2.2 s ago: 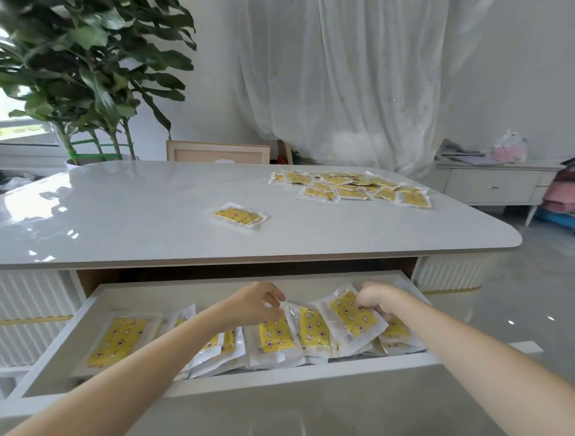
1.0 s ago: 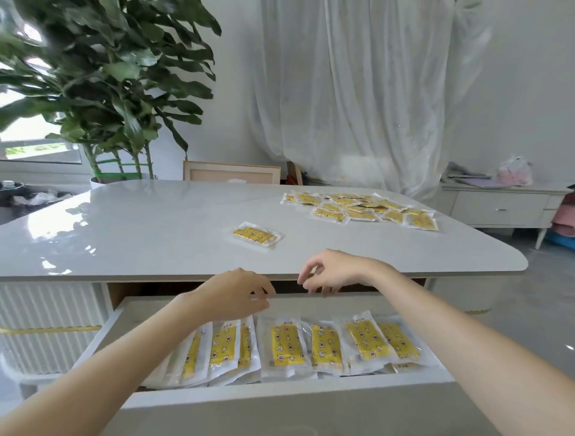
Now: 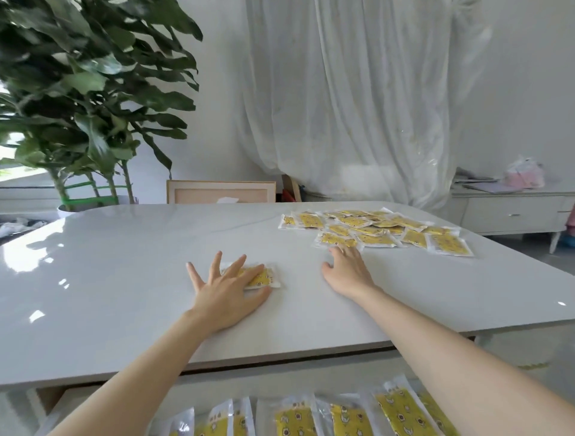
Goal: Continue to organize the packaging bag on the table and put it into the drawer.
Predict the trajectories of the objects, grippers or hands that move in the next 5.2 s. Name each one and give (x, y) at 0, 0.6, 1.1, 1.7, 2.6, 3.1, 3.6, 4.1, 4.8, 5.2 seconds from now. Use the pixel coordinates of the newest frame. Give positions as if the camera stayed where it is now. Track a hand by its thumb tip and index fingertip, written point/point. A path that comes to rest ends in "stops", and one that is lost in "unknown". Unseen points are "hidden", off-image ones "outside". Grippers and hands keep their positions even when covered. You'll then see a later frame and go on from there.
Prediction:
yellow patterned packet: (255, 278) (267, 263) (229, 292) (167, 321) outside (252, 415) (294, 397) (368, 422) stops
yellow patterned packet: (337, 240) (333, 241) (295, 272) (255, 303) (302, 433) (328, 429) (324, 434) stops
left hand: (269, 284)/(264, 261) (269, 256)/(271, 255) (231, 292)/(226, 278) (172, 331)/(151, 292) outside (253, 426)/(239, 409) (269, 411)/(253, 399) (281, 410)/(286, 393) (335, 282)/(334, 266) (379, 267)/(376, 243)
right hand: (328, 260)/(330, 246) (322, 254)/(323, 244) (298, 287)/(290, 287) (240, 316)/(262, 276) outside/(301, 435) (334, 427)/(363, 422) (304, 412)/(307, 408) (380, 422)/(397, 405) (411, 283)/(401, 276) (418, 259)/(425, 244)

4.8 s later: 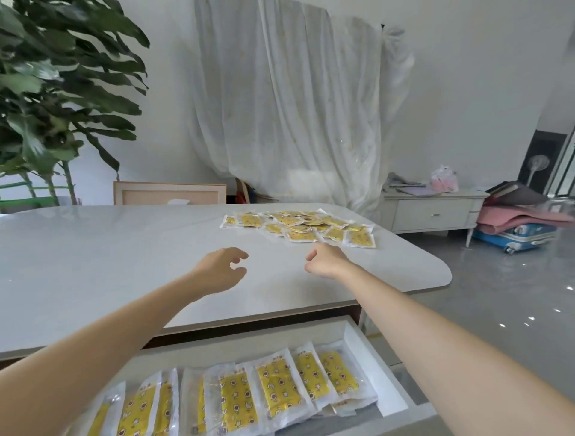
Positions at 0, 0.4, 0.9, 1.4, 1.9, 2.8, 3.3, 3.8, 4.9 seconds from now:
yellow patterned packet: (302, 236) (302, 236) (303, 235) (273, 246) (165, 278) (118, 310) (91, 324) (76, 342) (107, 423)
pair of yellow patterned packets: (351, 236) (351, 236) (352, 237) (319, 247) (219, 270) (195, 284) (173, 286) (162, 294) (192, 366)
left hand: (245, 266)/(249, 254) (295, 256)/(296, 237) (302, 243)/(301, 235) (271, 255)/(275, 247) (154, 286)/(157, 286) (135, 299)/(115, 277) (101, 306)/(75, 290) (78, 330)/(67, 307) (132, 375)/(124, 385)
right hand: (310, 266)/(307, 262) (330, 249)/(339, 238) (324, 236)/(330, 233) (297, 253)/(296, 243) (198, 285)/(188, 273) (189, 291)/(213, 274) (157, 286)/(180, 276) (139, 300)/(158, 283) (183, 368)/(182, 360)

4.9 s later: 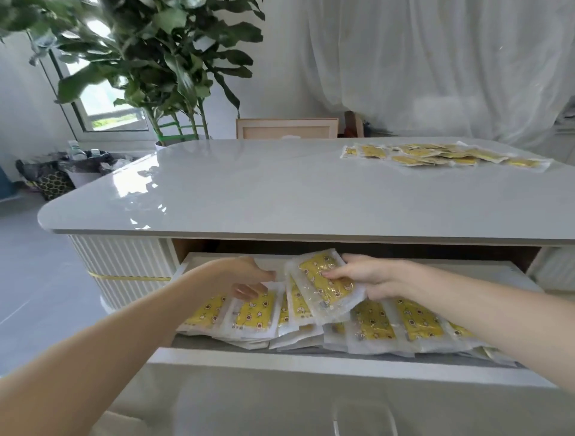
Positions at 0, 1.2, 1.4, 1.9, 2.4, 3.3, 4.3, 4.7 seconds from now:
yellow patterned packet: (256, 309) (260, 308) (260, 308) (261, 294) stops
pair of yellow patterned packets: (324, 280) (311, 307) (311, 302) (320, 290) stops
yellow patterned packet: (373, 152) (373, 152) (373, 152) (373, 152) (373, 152) (373, 149) (345, 172) (348, 175)
yellow patterned packet: hidden hidden hidden (406, 159) (406, 159) (401, 161) (367, 193) (345, 208)
yellow patterned packet: hidden hidden hidden hidden (449, 146) (424, 160) (383, 183) (369, 205)
yellow patterned packet: (350, 151) (350, 151) (350, 151) (350, 151) (350, 151) (351, 150) (324, 176) (318, 175)
left hand: (276, 276)/(269, 283) (234, 338)/(263, 287) (238, 341)/(263, 287) (297, 257)/(302, 246) (374, 179)/(373, 165) (383, 155)/(378, 148) (360, 179)/(349, 171) (343, 170)/(344, 166)
right hand: (320, 279)/(315, 273) (308, 340)/(290, 291) (301, 329)/(298, 287) (339, 249)/(330, 247) (431, 178)/(424, 166) (400, 156)/(405, 153) (362, 180)/(362, 170) (374, 159)/(363, 158)

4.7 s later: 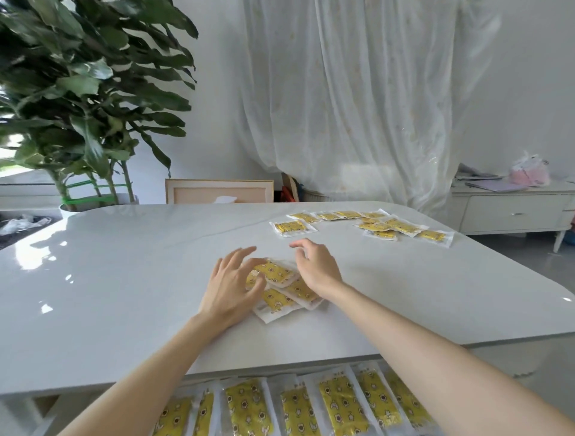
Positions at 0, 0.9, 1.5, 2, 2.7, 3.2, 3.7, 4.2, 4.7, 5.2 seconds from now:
yellow patterned packet: (272, 271) (270, 262) (209, 283) (173, 305) (182, 301) (181, 301) (196, 303) (211, 302) (201, 284) (221, 346)
yellow patterned packet: (275, 300) (275, 300) (225, 322) (187, 350) (208, 321) stops
yellow patterned packet: (302, 289) (302, 289) (249, 295) (219, 318) (222, 321) (243, 333) (248, 331) (277, 315) (276, 279) (277, 298)
yellow patterned packet: (290, 227) (288, 230) (270, 262) (257, 292) (260, 269) (222, 315) (233, 319) (264, 299) (290, 262) (290, 277)
yellow patterned packet: (244, 263) (228, 261) (149, 298) (90, 335) (94, 337) (114, 344) stops
left hand: (263, 273)/(268, 260) (270, 270)/(273, 252) (212, 292)/(209, 271) (175, 314)/(175, 293) (169, 298)/(148, 282) (175, 301)/(181, 273) (210, 305)/(202, 281) (226, 303)/(199, 288) (210, 270)/(170, 284) (232, 335)/(217, 337)
right hand: (299, 249)/(290, 245) (282, 238)/(279, 233) (268, 274)/(262, 266) (255, 290)/(258, 300) (246, 276)/(273, 259) (208, 316)/(234, 293) (223, 322)/(239, 296) (255, 302)/(269, 282) (281, 262)/(285, 261) (284, 278)/(287, 277)

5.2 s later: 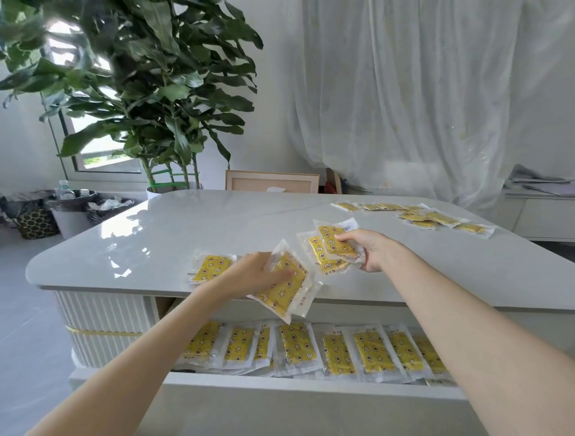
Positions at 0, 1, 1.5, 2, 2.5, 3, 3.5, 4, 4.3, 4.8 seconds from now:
yellow patterned packet: (283, 282) (273, 344) (267, 380) (251, 349) (247, 365) stops
yellow patterned packet: (304, 295) (304, 295) (304, 295) (304, 295) (304, 295) (304, 295) (304, 295) (304, 295) (304, 295) (256, 282)
yellow patterned packet: (325, 257) (336, 353) (334, 392) (326, 369) (343, 373) (350, 376) (355, 378) stops
yellow patterned packet: (337, 241) (340, 322) (340, 367) (342, 348) (360, 353) (371, 359) (401, 381) stops
left hand: (294, 271)/(281, 276) (290, 333)/(263, 333) (281, 370)/(279, 381) (251, 341)/(245, 338) (246, 344)/(245, 316) (290, 409)/(310, 355) (278, 402)/(312, 356) (291, 379)/(302, 353) (265, 304)/(257, 303) (235, 277)/(235, 260)
right hand: (332, 241)/(334, 241) (333, 318)/(331, 312) (334, 362)/(329, 362) (338, 351)/(338, 350) (357, 351)/(356, 349) (376, 347)/(382, 338) (383, 377)/(387, 351) (356, 352)/(357, 350) (307, 297)/(304, 295) (257, 287)/(255, 263)

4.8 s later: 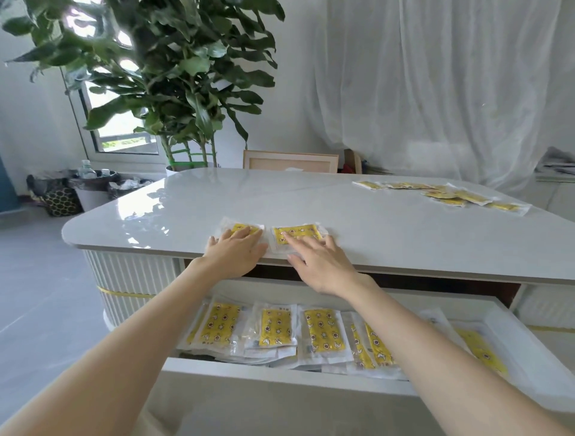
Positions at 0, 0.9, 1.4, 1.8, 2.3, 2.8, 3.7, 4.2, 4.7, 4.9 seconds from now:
yellow patterned packet: (297, 234) (314, 244) (337, 251) (327, 263) (331, 329) (375, 322) (472, 347) (482, 348) stops
yellow patterned packet: (241, 232) (259, 247) (261, 249) (264, 301) (239, 324) (253, 331) stops
left hand: (264, 243)/(263, 227) (269, 253)/(259, 233) (266, 260)/(266, 233) (261, 301)/(280, 283) (225, 325)/(242, 305) (301, 311)/(301, 290) (385, 323)/(389, 315) (368, 298)/(378, 293) (393, 220)/(397, 213) (398, 207)/(401, 198)
right hand: (287, 251)/(284, 229) (308, 237)/(304, 253) (322, 258)/(340, 233) (309, 270)/(315, 245) (320, 333)/(309, 317) (366, 327)/(359, 307) (470, 363)/(446, 336) (446, 311)/(426, 300) (464, 231)/(441, 222) (472, 220)/(454, 208)

